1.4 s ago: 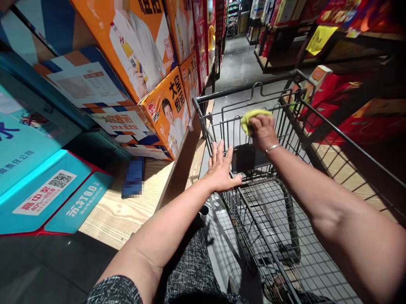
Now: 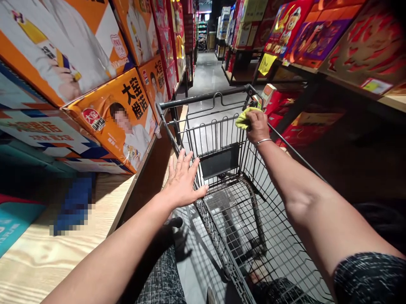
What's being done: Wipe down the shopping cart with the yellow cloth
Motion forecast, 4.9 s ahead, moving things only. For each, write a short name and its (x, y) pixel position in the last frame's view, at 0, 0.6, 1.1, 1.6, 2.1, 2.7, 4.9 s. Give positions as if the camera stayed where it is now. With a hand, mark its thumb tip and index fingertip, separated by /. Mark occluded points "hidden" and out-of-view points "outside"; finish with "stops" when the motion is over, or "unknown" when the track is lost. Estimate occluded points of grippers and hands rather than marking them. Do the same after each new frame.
yellow cloth: (247, 117) (254, 131) (252, 169) (249, 184) (209, 187) (220, 195) hidden
black wire shopping cart: (238, 194) (239, 197) (241, 194) (242, 194) (244, 187) (250, 190) (221, 179)
left hand: (205, 186)/(200, 159) (203, 185)/(203, 159) (202, 183)/(203, 157) (199, 180)/(213, 158) (204, 179)/(210, 161) (202, 180)/(214, 164) (193, 192)/(190, 165)
right hand: (246, 126)/(244, 115) (251, 138)/(248, 134) (250, 176)/(246, 175) (253, 189)/(247, 185) (214, 193)/(208, 189) (224, 204)/(217, 196) unknown

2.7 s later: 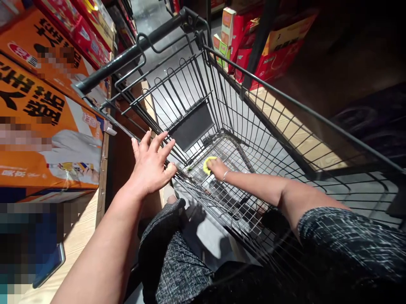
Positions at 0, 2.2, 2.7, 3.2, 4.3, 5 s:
yellow cloth: (209, 164) hidden (218, 201) (212, 220) (256, 204) (182, 200)
black wire shopping cart: (225, 152) (190, 154) (190, 156) (184, 146) (192, 151) (194, 146)
left hand: (171, 164)/(179, 140) (168, 180)/(151, 154) (162, 179)/(154, 152) (162, 174)/(152, 146) (160, 172)/(148, 153) (156, 162)/(130, 142)

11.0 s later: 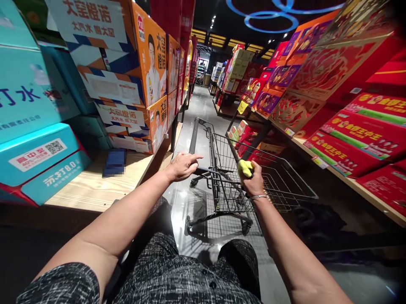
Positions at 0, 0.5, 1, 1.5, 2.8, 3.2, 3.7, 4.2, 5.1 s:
yellow cloth: (246, 168) (195, 165) (224, 176) (202, 174) (200, 179) (207, 196) (212, 201) (211, 169) (210, 195)
black wire shopping cart: (244, 176) (231, 175) (232, 172) (234, 170) (231, 169) (230, 168) (229, 167) (225, 165) (216, 162)
left hand: (197, 165)/(204, 159) (184, 161)/(196, 152) (187, 163)/(199, 161) (184, 167)/(192, 158) (193, 174)/(195, 165) (192, 167)/(186, 164) (198, 174)/(201, 170) (195, 170)/(192, 172) (188, 170)/(194, 166)
right hand: (240, 170)/(250, 160) (190, 178)/(185, 173) (223, 184)/(219, 175) (200, 185)/(194, 180) (195, 191)/(190, 187) (206, 204)/(200, 201) (208, 205)/(206, 205) (210, 176)/(205, 169) (208, 200)/(206, 201)

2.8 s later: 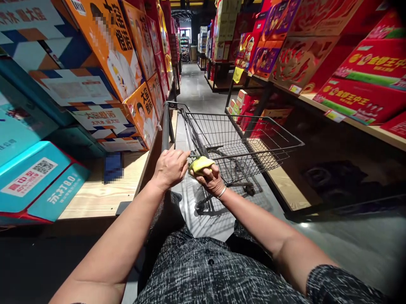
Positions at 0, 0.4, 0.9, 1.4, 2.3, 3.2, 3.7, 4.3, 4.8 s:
yellow cloth: (201, 165) (213, 179) (219, 183) (209, 152) (216, 177) (221, 169) (224, 157) (235, 141) (224, 140)
black wire shopping cart: (228, 148) (228, 147) (227, 146) (223, 145) (214, 144) (212, 140) stops
left hand: (190, 162)/(190, 153) (187, 155)/(181, 154) (196, 161)/(199, 156) (192, 157)/(190, 160) (187, 159)/(192, 153) (193, 153)/(193, 140) (195, 148)/(192, 141) stops
right hand: (199, 177)/(192, 175) (214, 187)/(207, 185) (216, 188)/(214, 188) (210, 160)/(203, 154) (215, 182)/(213, 184) (222, 175)/(217, 172) (225, 165)/(220, 158) (235, 152)/(230, 144) (224, 146)/(219, 140)

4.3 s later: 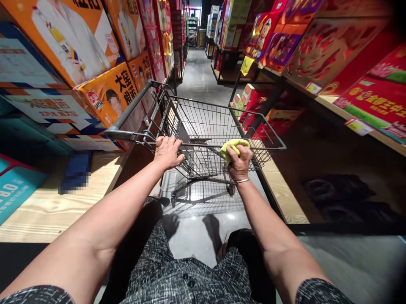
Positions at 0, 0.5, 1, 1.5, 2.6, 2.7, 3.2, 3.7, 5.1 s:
yellow cloth: (233, 148) (219, 146) (264, 145) (239, 167) (268, 162) (282, 157) (260, 171) (300, 158) (281, 162)
black wire shopping cart: (203, 139) (204, 142) (206, 140) (212, 140) (214, 138) (214, 138) (211, 138) (212, 137) (217, 140)
left hand: (184, 154)/(181, 145) (183, 157)/(180, 148) (193, 157)/(192, 144) (223, 159)/(221, 148) (221, 155)/(222, 149) (221, 155)/(222, 148) (217, 155)/(219, 150) (219, 156)/(219, 150) (227, 163)/(229, 152)
right hand: (231, 160)/(226, 151) (218, 153)/(213, 146) (262, 154)/(258, 144) (238, 175)/(236, 166) (266, 168)/(270, 160) (276, 162)/(283, 154) (254, 180)/(260, 172) (288, 163)/(304, 157) (284, 167)/(282, 161)

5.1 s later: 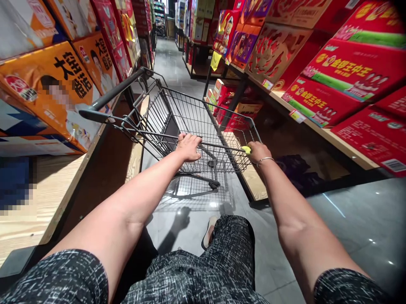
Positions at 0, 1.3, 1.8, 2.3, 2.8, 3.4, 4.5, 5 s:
yellow cloth: (247, 149) (208, 184) (200, 183) (192, 182) (185, 170) (183, 174) (179, 190) (187, 191)
black wire shopping cart: (190, 133) (188, 133) (182, 131) (180, 132) (177, 132) (175, 133) stops
left hand: (201, 155)/(202, 144) (200, 157)/(196, 152) (190, 156)/(187, 152) (182, 157)/(183, 154) (169, 159)/(179, 154) (181, 176)/(185, 168) (173, 176)/(173, 169) (170, 173)/(167, 170)
right hand: (249, 153)/(247, 148) (206, 194)/(204, 192) unknown

